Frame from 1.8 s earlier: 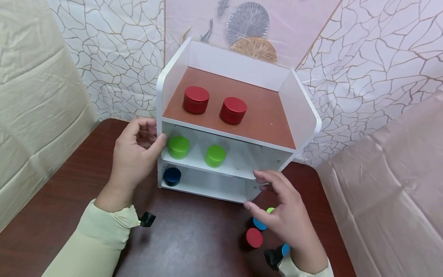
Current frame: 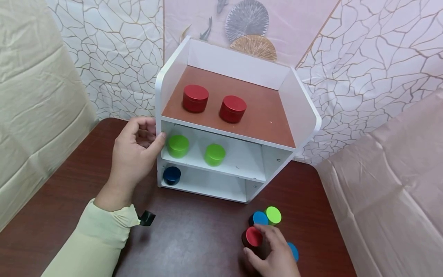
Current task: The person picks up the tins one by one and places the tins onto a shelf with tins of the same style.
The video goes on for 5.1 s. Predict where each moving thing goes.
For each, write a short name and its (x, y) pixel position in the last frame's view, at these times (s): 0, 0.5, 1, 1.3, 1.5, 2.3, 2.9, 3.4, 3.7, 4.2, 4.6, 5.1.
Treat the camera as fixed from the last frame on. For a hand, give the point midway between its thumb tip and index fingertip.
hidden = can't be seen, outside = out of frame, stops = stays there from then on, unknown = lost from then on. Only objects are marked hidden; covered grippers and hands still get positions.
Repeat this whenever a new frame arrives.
red round tin: (253, 237) (253, 237) (253, 237) (251, 237) (250, 237) (248, 239) (244, 241) (244, 236) (252, 224) (264, 202) (271, 177) (266, 139)
right hand: (252, 235) (252, 236) (253, 235) (252, 234) (252, 235) (248, 238) (245, 239) (245, 233) (253, 224) (266, 202) (272, 177) (266, 139)

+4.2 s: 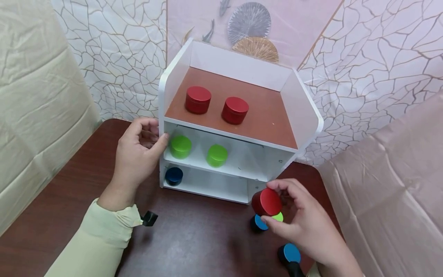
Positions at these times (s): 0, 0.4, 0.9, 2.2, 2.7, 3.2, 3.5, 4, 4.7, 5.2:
red round tin: (267, 202) (273, 178) (268, 140) (268, 118) stops
right hand: (268, 203) (274, 178) (269, 140) (271, 116) (270, 117) (274, 109) (279, 111) (282, 134) (285, 177) (284, 205)

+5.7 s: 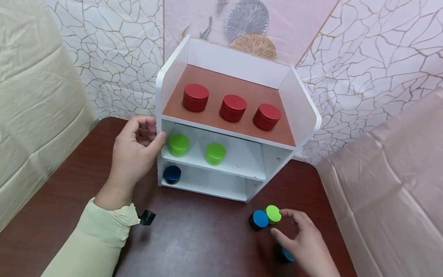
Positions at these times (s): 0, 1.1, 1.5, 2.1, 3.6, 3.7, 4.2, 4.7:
blue round tin: (287, 254) (287, 254) (287, 252) (286, 251) (286, 240) (286, 238) (274, 231) (261, 223)
right hand: (279, 219) (282, 247) (287, 251) (288, 251) (288, 238) (287, 237) (276, 231) (263, 223)

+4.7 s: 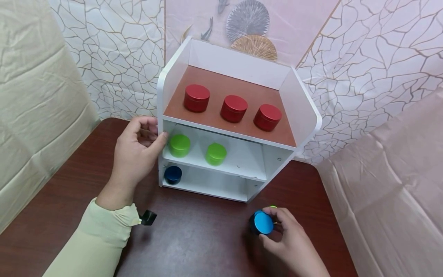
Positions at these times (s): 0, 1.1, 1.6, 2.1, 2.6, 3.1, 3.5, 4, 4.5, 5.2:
blue round tin: (262, 223) (234, 204) (222, 193) (215, 183) (209, 180) stops
right hand: (264, 223) (238, 202) (227, 191) (219, 183) (214, 177) (212, 179) (211, 180) (211, 180) (212, 181) (217, 177)

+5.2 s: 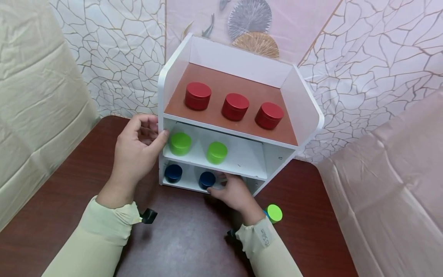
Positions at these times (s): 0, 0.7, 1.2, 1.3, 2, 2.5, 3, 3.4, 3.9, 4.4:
right hand: (217, 176) (222, 182) (229, 191) (231, 192) (258, 197) (277, 196) (283, 202) (281, 205) (278, 208) (276, 209)

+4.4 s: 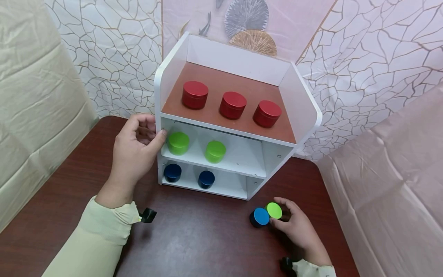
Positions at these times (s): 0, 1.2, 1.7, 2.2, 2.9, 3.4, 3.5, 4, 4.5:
lime green round tin: (273, 211) (274, 211) (276, 209) (277, 207) (272, 206) (265, 201) (263, 200) (253, 193) (246, 176)
right hand: (276, 207) (275, 209) (277, 206) (278, 204) (272, 204) (266, 199) (263, 198) (253, 191) (248, 175)

